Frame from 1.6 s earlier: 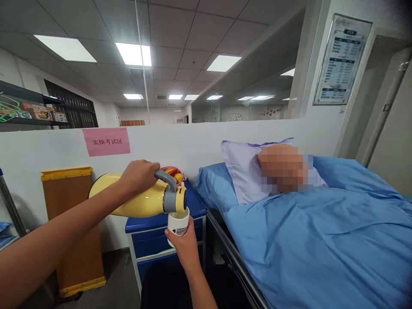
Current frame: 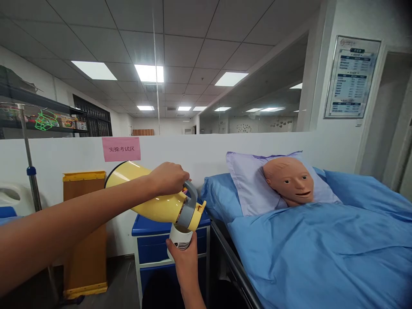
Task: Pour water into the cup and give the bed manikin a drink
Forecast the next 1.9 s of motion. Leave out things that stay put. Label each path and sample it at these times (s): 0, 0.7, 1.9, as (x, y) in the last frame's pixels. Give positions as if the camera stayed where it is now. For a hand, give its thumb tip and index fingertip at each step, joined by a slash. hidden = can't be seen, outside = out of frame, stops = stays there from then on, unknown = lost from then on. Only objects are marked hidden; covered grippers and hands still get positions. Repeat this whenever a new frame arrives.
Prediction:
yellow thermos jug with grey handle: (156, 201) (160, 202) (163, 207)
left hand: (183, 183)/(181, 184) (188, 185)/(186, 185) (190, 192)/(185, 190)

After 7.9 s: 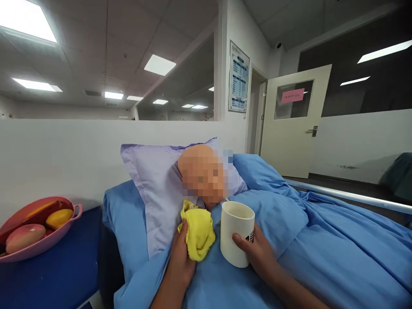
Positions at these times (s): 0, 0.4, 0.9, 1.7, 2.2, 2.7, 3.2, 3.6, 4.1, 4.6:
right hand: (231, 228)/(229, 214) (233, 233)/(230, 217) (234, 231)/(229, 218) (234, 233)/(228, 222) (234, 235)/(228, 222) (235, 234)/(229, 222) (236, 234)/(229, 221) stops

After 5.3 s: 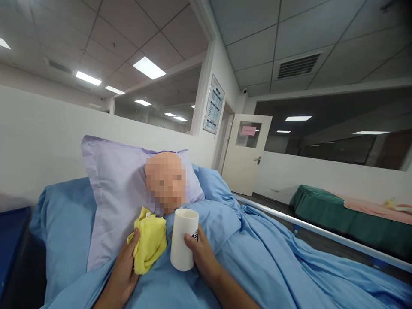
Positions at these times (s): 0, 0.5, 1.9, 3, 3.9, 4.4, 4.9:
white cup with black logo and straw: (185, 239) (192, 234) (198, 230) (197, 231) (187, 244) stops
yellow cloth: (149, 240) (149, 241) (183, 203) (183, 197) (152, 238) (149, 249) (149, 250)
left hand: (145, 230)/(149, 223) (145, 227)/(144, 224) (185, 217)/(192, 214) (188, 208)/(192, 205) (142, 228)/(144, 224) (140, 238)/(145, 229) (140, 238)/(144, 229)
right hand: (184, 235)/(181, 224) (192, 229)/(193, 217) (201, 221)/(199, 212) (200, 221)/(198, 211) (182, 242)/(184, 224) (182, 239)/(182, 225) (184, 233)/(182, 223)

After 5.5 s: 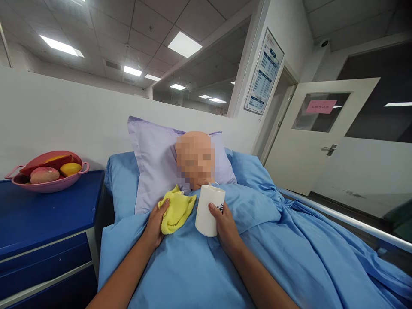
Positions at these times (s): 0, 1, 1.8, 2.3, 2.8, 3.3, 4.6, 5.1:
white cup with black logo and straw: (210, 211) (208, 212) (213, 211) (225, 206) (223, 206) (224, 206) (219, 208) (147, 197)
yellow cloth: (177, 210) (177, 211) (178, 208) (228, 162) (202, 182) (214, 172) (194, 189) (76, 191)
left hand: (169, 200)/(173, 196) (169, 200)/(174, 196) (173, 196)/(175, 194) (221, 176)/(221, 166) (206, 195)/(214, 192) (216, 184)/(221, 180) (183, 196)/(196, 195) (64, 178)/(73, 180)
right hand: (209, 202)/(208, 194) (206, 204)/(206, 195) (210, 205)/(213, 196) (226, 197)/(226, 194) (225, 196)/(225, 193) (226, 196)/(224, 191) (219, 200)/(221, 196) (140, 190)/(155, 184)

